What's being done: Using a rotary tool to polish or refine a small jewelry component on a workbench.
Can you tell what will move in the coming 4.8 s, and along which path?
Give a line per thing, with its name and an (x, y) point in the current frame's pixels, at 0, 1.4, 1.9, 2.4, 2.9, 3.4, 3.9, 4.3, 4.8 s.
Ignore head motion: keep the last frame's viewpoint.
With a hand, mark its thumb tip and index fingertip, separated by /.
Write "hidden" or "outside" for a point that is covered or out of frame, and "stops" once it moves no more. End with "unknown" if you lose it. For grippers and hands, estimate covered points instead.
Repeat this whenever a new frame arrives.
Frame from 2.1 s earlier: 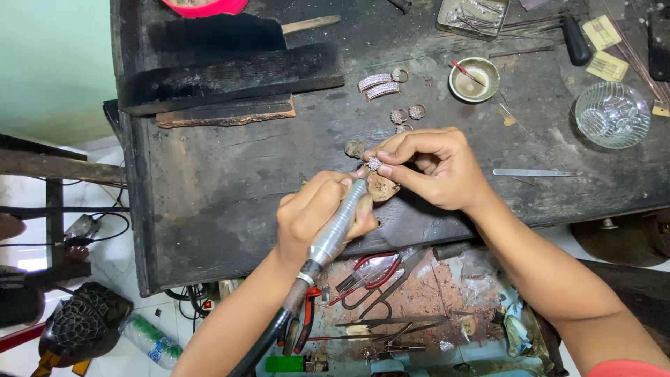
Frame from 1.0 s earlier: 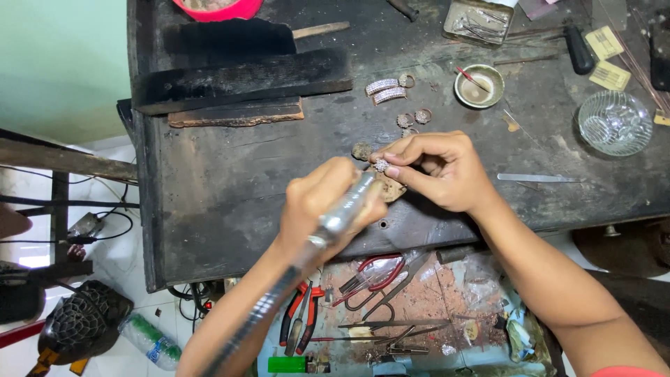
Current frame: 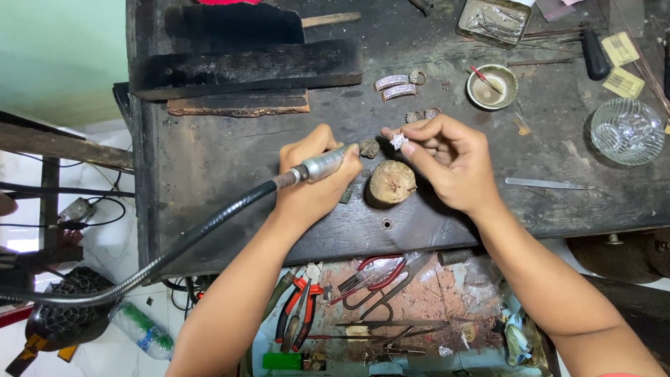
silver flex-shaft rotary tool: (322, 165) (333, 215) (335, 212) (349, 210) (366, 209) (322, 203) (326, 205) (346, 213) (355, 211)
ring with flower-shaped gem cluster: (399, 140) (391, 162) stops
left hand: (353, 148)/(332, 164) (377, 189)/(356, 191) (375, 188)/(355, 189) (384, 180)/(361, 193) (392, 179)/(364, 200) (367, 176)/(347, 184) (369, 175)/(348, 184) (377, 181)/(361, 188) (377, 176)/(362, 196)
right hand: (404, 147)/(405, 139) (393, 169)/(399, 165) stops

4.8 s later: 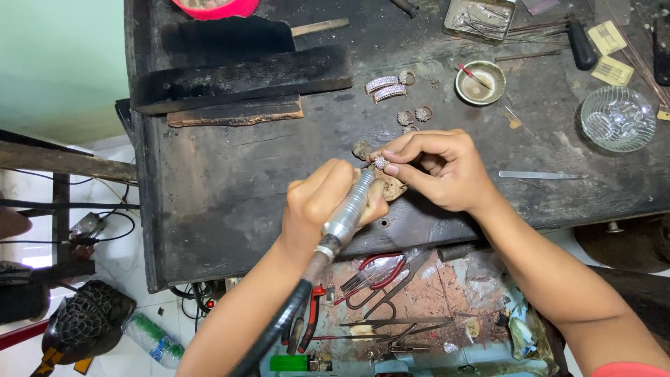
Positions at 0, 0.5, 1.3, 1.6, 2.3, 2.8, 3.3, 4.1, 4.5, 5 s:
silver flex-shaft rotary tool: (348, 210) (310, 198) (346, 204) (362, 209) (305, 190) (316, 196) (354, 214) (308, 190) (310, 191) (310, 195)
left hand: (368, 175)/(354, 195) (354, 171)/(336, 180) (371, 176)/(352, 186) (384, 183)/(358, 194) (347, 165)/(332, 178) (359, 171)/(340, 179) (377, 186)/(358, 197) (349, 165)/(334, 177) stops
right hand: (381, 168)/(391, 168) (385, 167)/(390, 164) (384, 169)/(382, 156) (384, 169)/(381, 157) (386, 166)/(385, 157) (384, 168)/(388, 168) (384, 169)/(388, 168) (384, 168)/(387, 164) stops

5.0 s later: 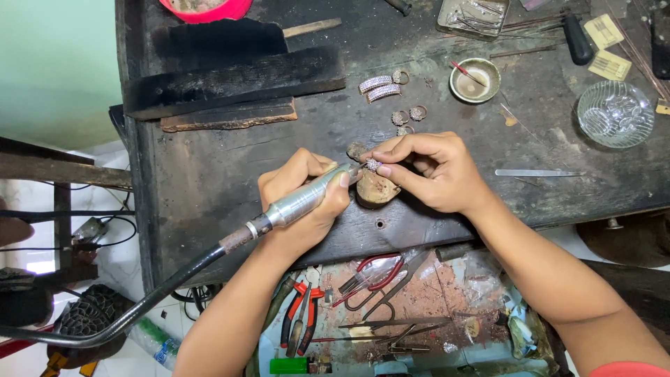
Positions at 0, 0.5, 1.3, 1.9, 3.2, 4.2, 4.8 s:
silver flex-shaft rotary tool: (303, 199) (303, 202) (302, 204) (319, 212) (334, 213) (329, 224) (334, 226)
left hand: (344, 171)/(327, 184) (340, 172)/(326, 184) (343, 173)/(325, 187) (359, 180)/(338, 187) (359, 180)/(342, 190) (365, 198)/(347, 195) (363, 201)/(349, 196)

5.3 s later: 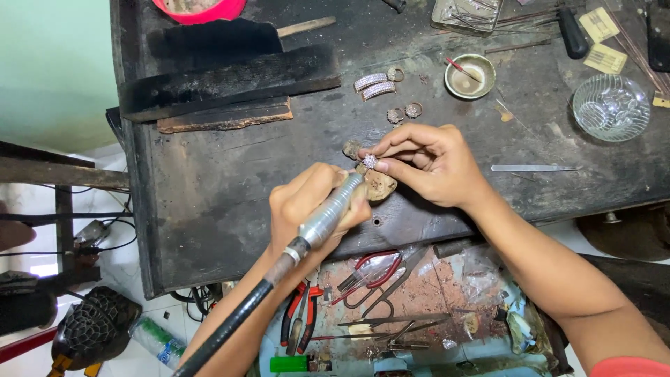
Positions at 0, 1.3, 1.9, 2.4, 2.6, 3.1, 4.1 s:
silver flex-shaft rotary tool: (329, 213) (331, 232) (333, 235) (334, 226) (334, 215) (344, 225) (299, 211)
left hand: (360, 187)/(341, 190) (363, 200)/(348, 198) (360, 200)/(349, 198) (361, 191)/(348, 197) (366, 186)/(348, 190) (369, 188)/(353, 201) (339, 177)/(327, 189)

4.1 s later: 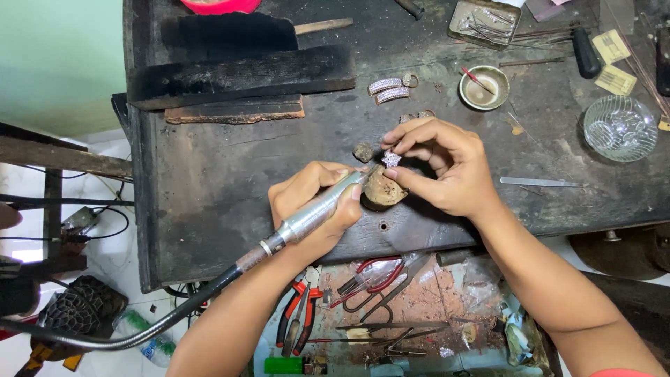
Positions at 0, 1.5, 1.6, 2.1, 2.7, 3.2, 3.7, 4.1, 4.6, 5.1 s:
silver flex-shaft rotary tool: (314, 210) (316, 207) (315, 207) (316, 209) (345, 222) (354, 214) (319, 210) stops
left hand: (357, 178)/(343, 189) (360, 180)/(344, 186) (359, 178)/(344, 186) (359, 175)/(343, 185) (372, 184)/(357, 190) (380, 179)/(361, 188) (361, 180)/(345, 189) (361, 176)/(342, 189) stops
right hand: (384, 171)/(394, 151) (385, 174)/(394, 165) stops

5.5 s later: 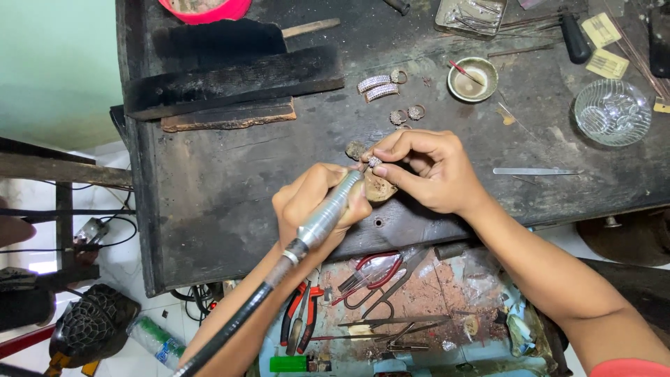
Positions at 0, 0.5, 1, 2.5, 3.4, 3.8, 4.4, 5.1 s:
silver flex-shaft rotary tool: (327, 212) (349, 211) (322, 217) (319, 219) (346, 197) (335, 222) (324, 224) (323, 222)
left hand: (362, 182)/(343, 187) (370, 176)/(356, 192) (359, 190)/(341, 188) (351, 190)/(337, 192) (370, 166)/(349, 189) (363, 189)/(347, 194) (363, 197)/(343, 193) (362, 189)/(344, 192)

